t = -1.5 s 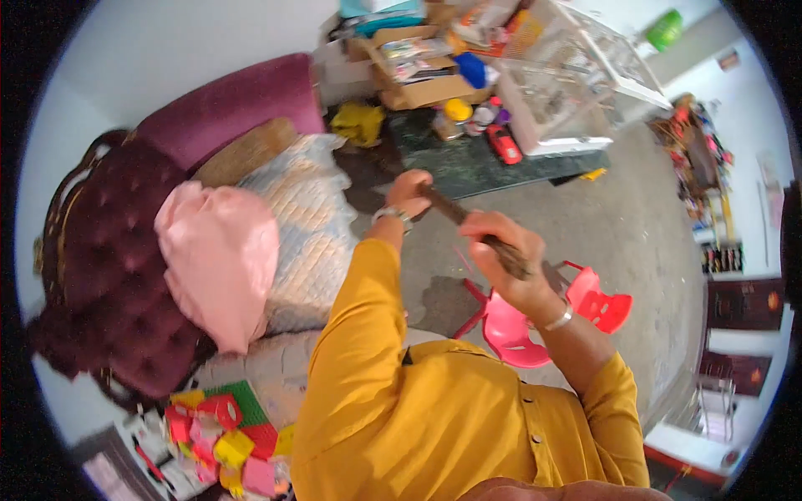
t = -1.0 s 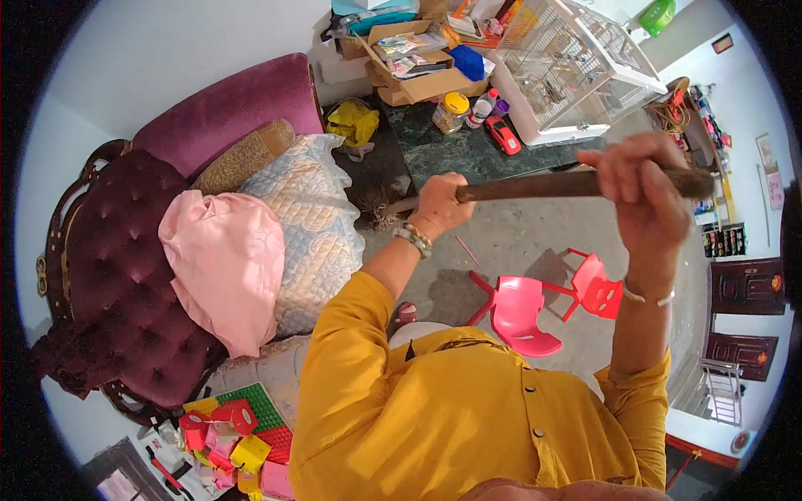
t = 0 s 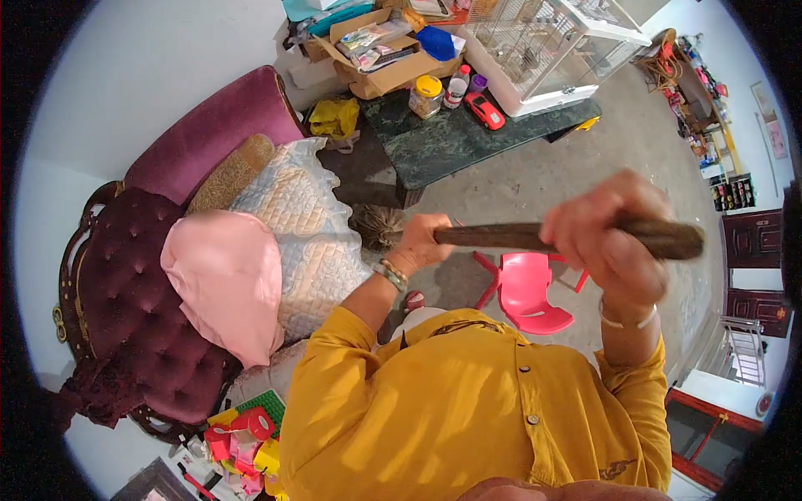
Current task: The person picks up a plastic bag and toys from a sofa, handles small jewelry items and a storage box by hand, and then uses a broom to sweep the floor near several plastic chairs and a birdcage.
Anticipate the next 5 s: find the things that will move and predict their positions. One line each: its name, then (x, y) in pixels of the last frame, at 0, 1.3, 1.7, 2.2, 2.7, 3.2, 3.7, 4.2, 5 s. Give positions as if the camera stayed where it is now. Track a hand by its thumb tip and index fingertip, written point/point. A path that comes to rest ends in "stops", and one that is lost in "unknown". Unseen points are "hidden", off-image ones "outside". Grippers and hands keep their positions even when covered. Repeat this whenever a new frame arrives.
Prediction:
wooden-handled string mop: (454, 235) (581, 326) (620, 334) (609, 282) (601, 230) (543, 250) (593, 272) (575, 237) (612, 236)
left hand: (457, 237)/(449, 236) (561, 325)/(552, 321) (582, 332)/(581, 324) (565, 279)/(563, 274) (579, 260)/(582, 254) (516, 265)/(517, 261) (572, 299)/(576, 292) (533, 247)/(539, 235) (580, 264)/(583, 259)
right hand: (606, 231)/(595, 222) (706, 385)/(703, 366) (695, 413)/(698, 394) (688, 340)/(682, 330) (691, 338)/(691, 324) (613, 342)/(610, 335) (672, 378)/(671, 365) (651, 303)/(642, 303) (711, 309)/(706, 301)

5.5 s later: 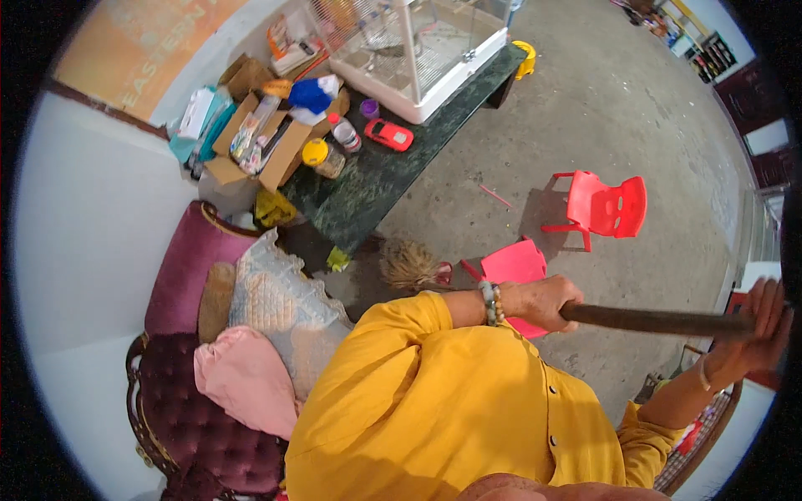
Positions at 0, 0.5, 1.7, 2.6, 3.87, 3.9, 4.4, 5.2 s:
wooden-handled string mop: (558, 309) (471, 271) (558, 275) (581, 141) (572, 77) (570, 73) (573, 23) (626, 54)
left hand: (569, 327)/(571, 313) (488, 281)/(489, 275) (539, 274)/(544, 267) (566, 189)/(570, 183) (573, 126)/(577, 118) (573, 120)/(577, 112) (531, 131)/(530, 127) (547, 25)/(561, 22)

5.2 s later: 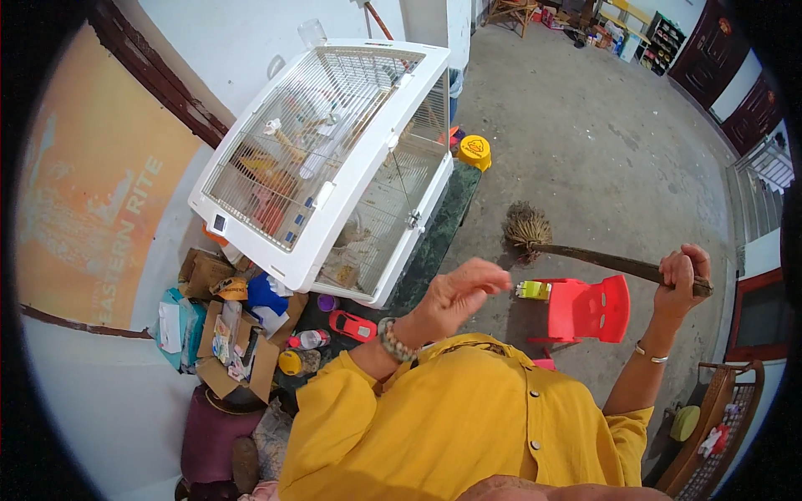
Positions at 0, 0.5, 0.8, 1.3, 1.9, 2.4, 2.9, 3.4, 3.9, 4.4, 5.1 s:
wooden-handled string mop: (595, 258) (603, 252) (606, 249) (600, 242) (592, 245) (582, 242) (594, 234) (599, 234) (600, 238) (601, 238) (609, 244)
left hand: (481, 298)/(501, 286) (566, 408)/(592, 409) (575, 429)/(592, 418) (524, 308)/(542, 287) (387, 374)/(385, 375) (406, 356)/(406, 354) (404, 362)/(404, 358) (397, 309)/(396, 306) (405, 290)/(400, 282) (404, 332)/(403, 329) (415, 256)/(411, 249)
right hand: (686, 255)/(684, 248) (709, 249)/(704, 237) (710, 242)/(706, 229) (704, 224)/(699, 213) (695, 235)/(692, 220) (696, 222)/(692, 211) (716, 202)/(711, 192) (717, 209)/(712, 206) (720, 223)/(716, 221) (724, 228)/(724, 244) (723, 247)/(720, 235)

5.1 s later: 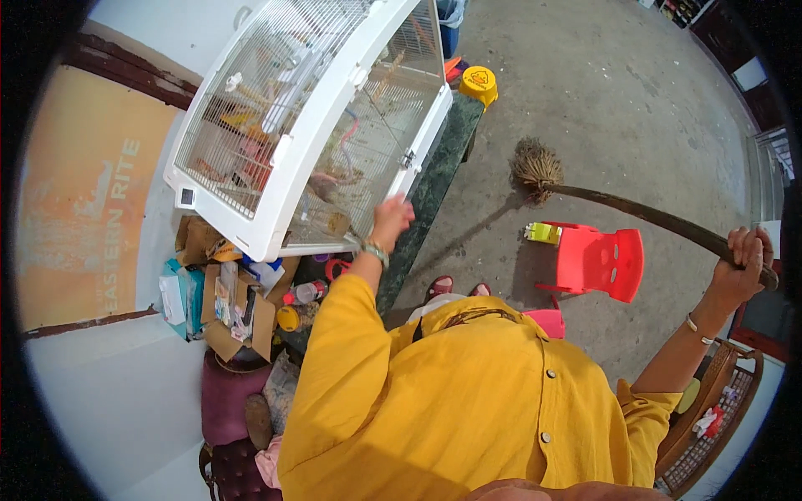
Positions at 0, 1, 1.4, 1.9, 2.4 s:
wooden-handled string mop: (629, 208) (631, 216) (615, 213) (612, 212) (608, 238)
left hand: (409, 202)/(406, 193) (425, 297)/(424, 293) (411, 294)/(412, 295) (419, 300)/(420, 301) (461, 281)/(461, 263)
right hand: (757, 247)/(756, 231) (745, 242)/(746, 229) (749, 237)/(748, 226) (726, 201)/(726, 191) (710, 287)/(716, 281)

